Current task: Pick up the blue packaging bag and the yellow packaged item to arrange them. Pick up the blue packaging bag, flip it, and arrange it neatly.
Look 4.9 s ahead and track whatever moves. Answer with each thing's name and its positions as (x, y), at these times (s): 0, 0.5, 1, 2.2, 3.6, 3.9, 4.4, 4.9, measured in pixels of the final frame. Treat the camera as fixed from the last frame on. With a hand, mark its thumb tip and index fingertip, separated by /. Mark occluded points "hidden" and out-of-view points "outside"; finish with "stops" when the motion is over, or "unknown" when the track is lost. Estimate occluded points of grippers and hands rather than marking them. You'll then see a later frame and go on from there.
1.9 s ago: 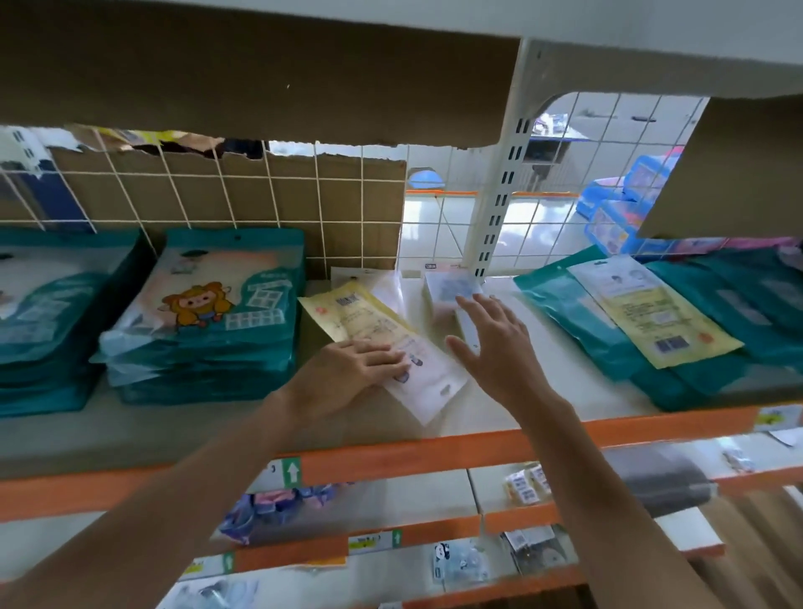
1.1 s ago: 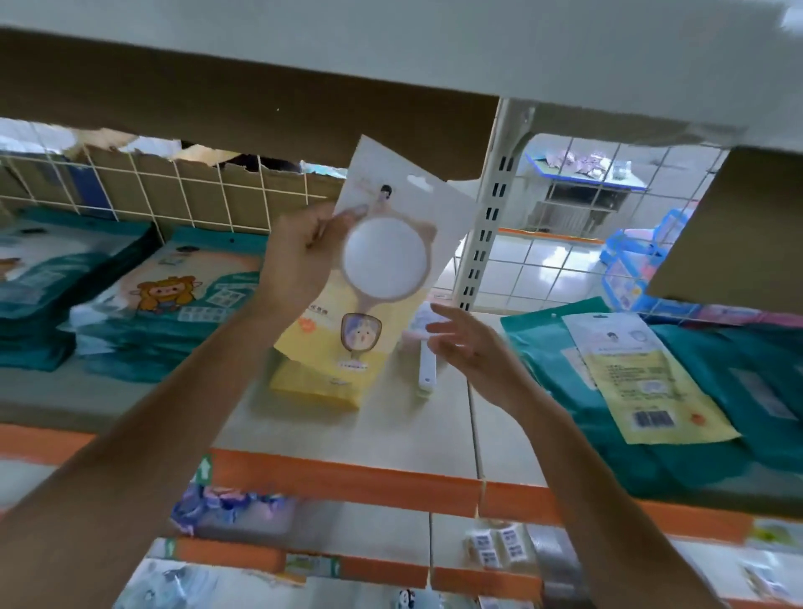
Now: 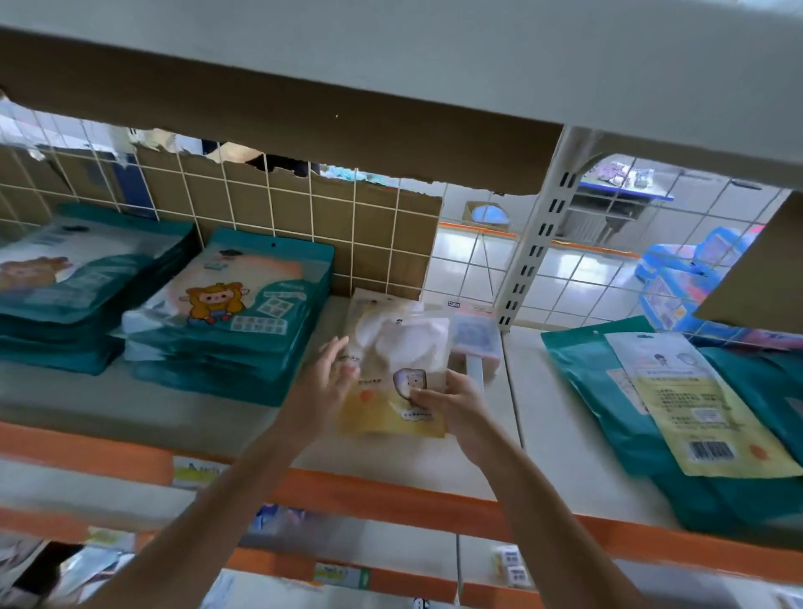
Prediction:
yellow packaged hand mirror: (399, 374) (391, 371) (376, 354) (386, 360) stops
left hand: (357, 361)/(349, 332) (341, 363)/(335, 344) (340, 372)/(334, 345) (420, 388)/(405, 337) outside outside outside outside
right hand: (408, 393)/(409, 383) (419, 398)/(423, 374) (405, 364)/(423, 344) (469, 390)/(496, 347) outside outside outside outside

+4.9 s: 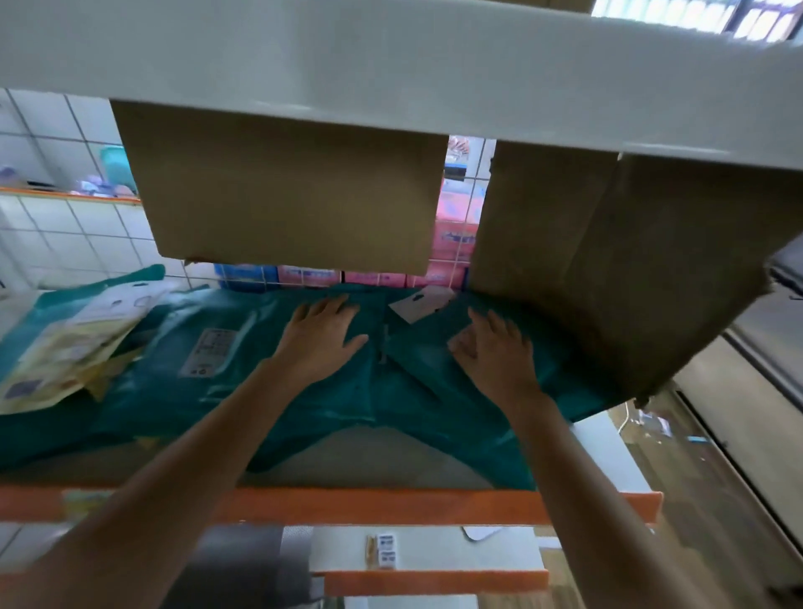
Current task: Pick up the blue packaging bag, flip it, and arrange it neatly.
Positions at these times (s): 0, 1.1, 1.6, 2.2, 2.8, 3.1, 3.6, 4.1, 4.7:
teal bag with white label: (316, 374) (306, 359) (282, 365) (220, 355) outside outside outside outside outside
teal bag with pink label: (483, 364) (477, 362) (459, 362) (408, 347) (140, 381) outside outside outside outside
left hand: (366, 332)/(356, 300) (334, 315)/(325, 304) (312, 285)/(303, 287) (209, 266)/(206, 254) outside outside outside outside outside
right hand: (451, 340)/(472, 301) (487, 326)/(507, 296) (482, 293)/(482, 290) (395, 272)/(406, 269) (144, 274)/(176, 275) outside outside outside outside

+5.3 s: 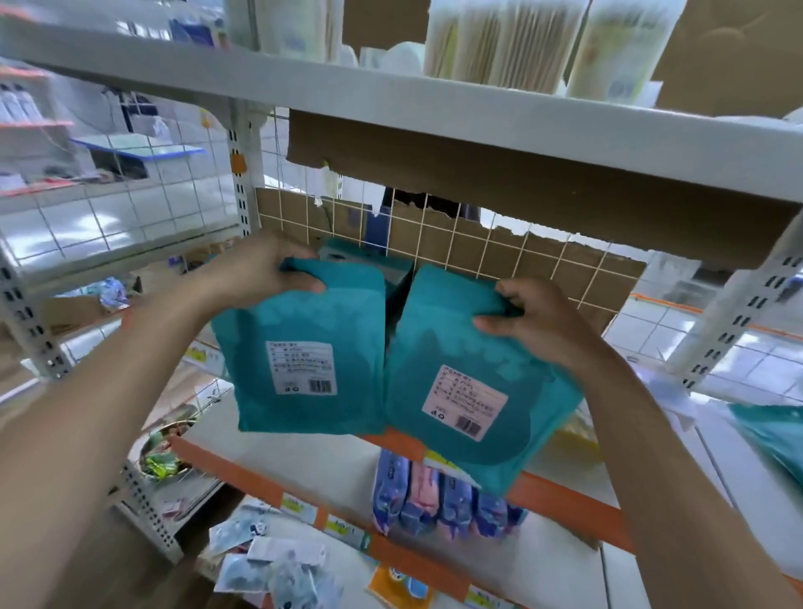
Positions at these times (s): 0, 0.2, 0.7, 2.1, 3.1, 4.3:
teal bag with white label: (305, 349) (289, 320) (306, 244) (312, 279) stops
teal bag with pink label: (474, 379) (460, 352) (460, 342) (453, 349) (489, 316) (458, 321)
left hand: (324, 286)/(322, 285) (310, 252)/(308, 253) (284, 178)/(291, 181) (424, 299)/(440, 272) (452, 285)/(462, 270) (421, 304)/(425, 286)
right hand: (467, 319)/(480, 317) (453, 296)/(466, 294) (450, 286)/(462, 286) (499, 277)/(513, 267) (532, 364)/(531, 342) (525, 418)/(547, 390)

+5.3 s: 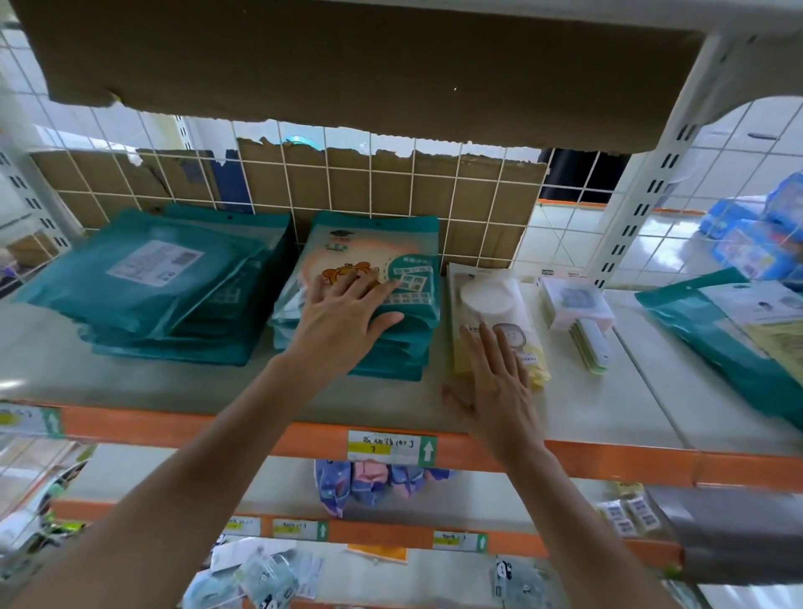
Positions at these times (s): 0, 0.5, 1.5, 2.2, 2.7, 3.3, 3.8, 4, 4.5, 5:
teal bag with white label: (148, 270) (148, 270) (148, 270) (125, 255) (121, 251) (182, 214) (152, 268) (177, 282) (197, 278) (169, 294)
left hand: (398, 310)/(396, 273) (394, 312)/(387, 273) (160, 363)/(171, 282) (117, 305)/(138, 263) (44, 219)/(92, 210) (100, 314)/(102, 297) (56, 280)/(52, 263) (63, 276)/(74, 254) (43, 360)/(61, 331) (46, 350)/(69, 332)
right hand: (440, 381)/(464, 323) (443, 381)/(465, 325) (230, 357)/(257, 283) (198, 312)/(210, 234) (179, 280)/(205, 265) (215, 289)/(205, 262) (154, 302)/(227, 276) (207, 331)/(220, 295) (226, 304)/(224, 288) (204, 310)/(201, 307)

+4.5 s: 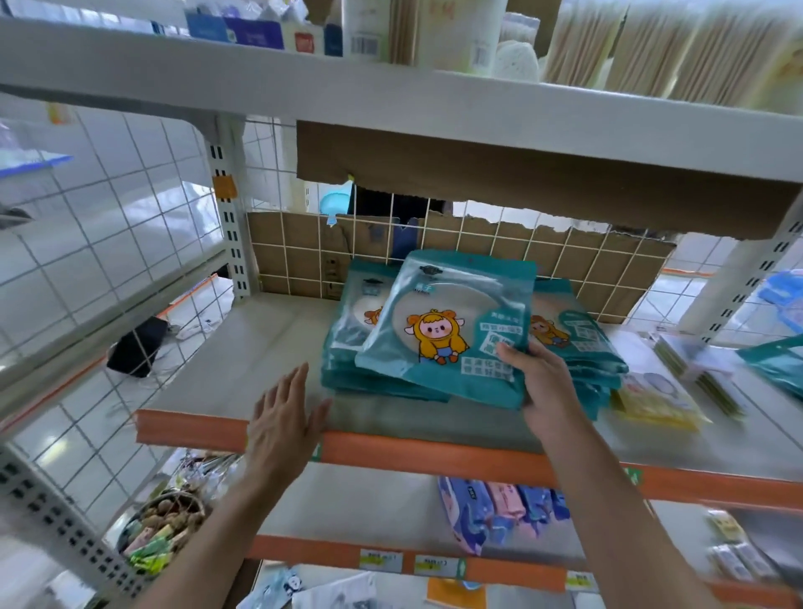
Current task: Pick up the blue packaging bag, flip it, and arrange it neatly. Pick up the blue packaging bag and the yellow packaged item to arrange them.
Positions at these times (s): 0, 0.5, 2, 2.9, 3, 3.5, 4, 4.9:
teal bag with white label: (448, 326) (408, 338) (395, 311) stops
left hand: (331, 391)/(302, 365) (317, 382)/(301, 366) (314, 384)/(304, 373) (461, 382)/(440, 346) (507, 395)/(480, 358) (782, 466)/(711, 403) outside/(796, 409) outside
right hand: (491, 350)/(493, 337) (457, 353)/(451, 351) (449, 328)/(474, 315) (580, 409)/(599, 356) (619, 420)/(637, 366) outside outside outside

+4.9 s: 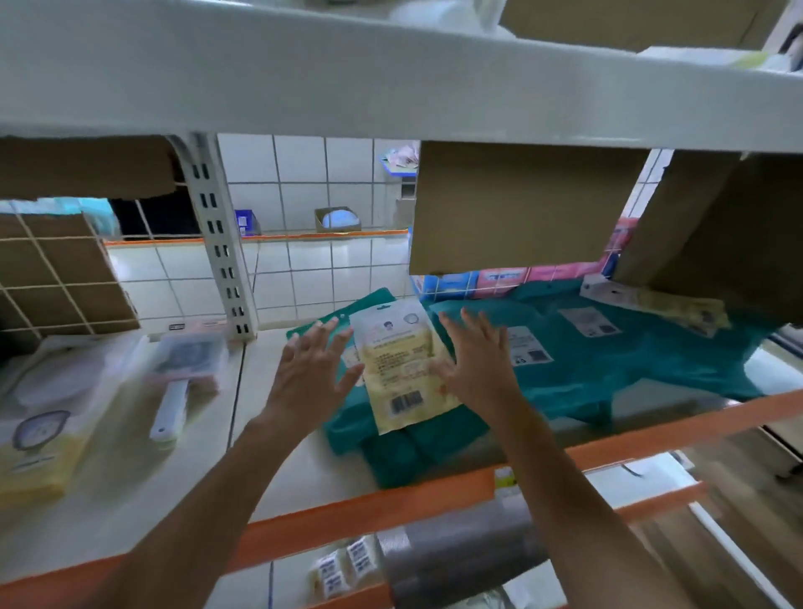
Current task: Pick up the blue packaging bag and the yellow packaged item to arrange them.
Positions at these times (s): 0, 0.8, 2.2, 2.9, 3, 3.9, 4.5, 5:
yellow packaged hand mirror: (401, 364) (396, 364) (379, 356) (129, 492) (30, 551) outside (19, 443) outside
teal bag with white label: (524, 354) (513, 356) (553, 338) (445, 413) (407, 435) (149, 430) (132, 405) outside
left hand: (361, 362)/(351, 320) (429, 350)/(375, 357) (371, 323)/(368, 326) (93, 455)/(110, 407) outside/(11, 449) outside (1, 401)/outside outside
right hand: (431, 351)/(444, 303) (527, 339)/(547, 310) (552, 307)/(559, 296) (442, 362)/(459, 351) (408, 382)/(421, 365) (169, 353)/(192, 342) (157, 338)/(177, 331) outside

